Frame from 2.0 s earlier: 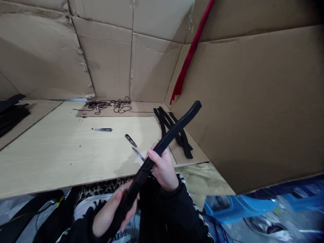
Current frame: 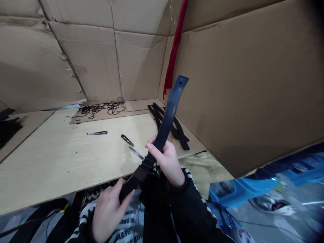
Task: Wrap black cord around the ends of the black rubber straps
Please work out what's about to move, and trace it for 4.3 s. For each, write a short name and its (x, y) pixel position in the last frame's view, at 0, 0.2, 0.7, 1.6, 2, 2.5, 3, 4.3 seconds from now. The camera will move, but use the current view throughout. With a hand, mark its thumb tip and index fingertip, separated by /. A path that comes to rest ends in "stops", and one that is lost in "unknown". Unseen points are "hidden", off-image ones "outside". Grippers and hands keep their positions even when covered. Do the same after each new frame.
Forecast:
black rubber strap: (157, 148) (154, 162) (152, 159) (159, 155) (155, 159) (164, 162) (152, 162) (154, 152)
dark wrapping cord: (144, 170) (138, 183) (140, 190) (140, 191) (135, 185) (139, 191) (134, 188) (140, 165)
left hand: (134, 192)/(128, 189) (119, 225)/(118, 231) (135, 213)/(132, 224) (141, 214)/(131, 215) (137, 216)/(128, 215) (139, 214)/(132, 214) (126, 232)/(121, 223) (119, 186)/(121, 178)
right hand: (146, 145)/(147, 148) (149, 154)/(150, 158) (136, 156)/(136, 159) (136, 172)/(140, 171) (137, 174)/(141, 171) (137, 180)/(141, 178) (146, 170)/(142, 170) (158, 134)/(159, 139)

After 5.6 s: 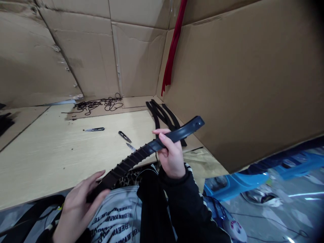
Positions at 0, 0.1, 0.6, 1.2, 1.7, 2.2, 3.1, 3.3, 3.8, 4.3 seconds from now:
black rubber strap: (146, 151) (146, 151) (150, 163) (142, 155) (135, 152) (132, 148) (130, 146) (130, 146) (130, 156) (134, 156)
dark wrapping cord: (124, 167) (123, 168) (133, 182) (127, 177) (119, 177) (115, 178) (112, 179) (112, 179) (116, 180) (123, 174)
left hand: (109, 191)/(103, 175) (111, 192)/(101, 177) (114, 212)/(110, 190) (110, 206)/(110, 192) (108, 202)/(106, 188) (110, 197)/(109, 186) (111, 193)/(110, 185) (112, 192)/(110, 185) (110, 210)/(117, 202) (115, 187)/(126, 187)
right hand: (160, 133)/(155, 130) (159, 133)/(154, 128) (157, 132)/(156, 133) (156, 142)/(144, 138) (132, 164)/(120, 153) (123, 173)/(113, 162) (118, 178)/(109, 167) (119, 177)/(109, 166) (126, 169)/(118, 152) (130, 157)/(127, 148)

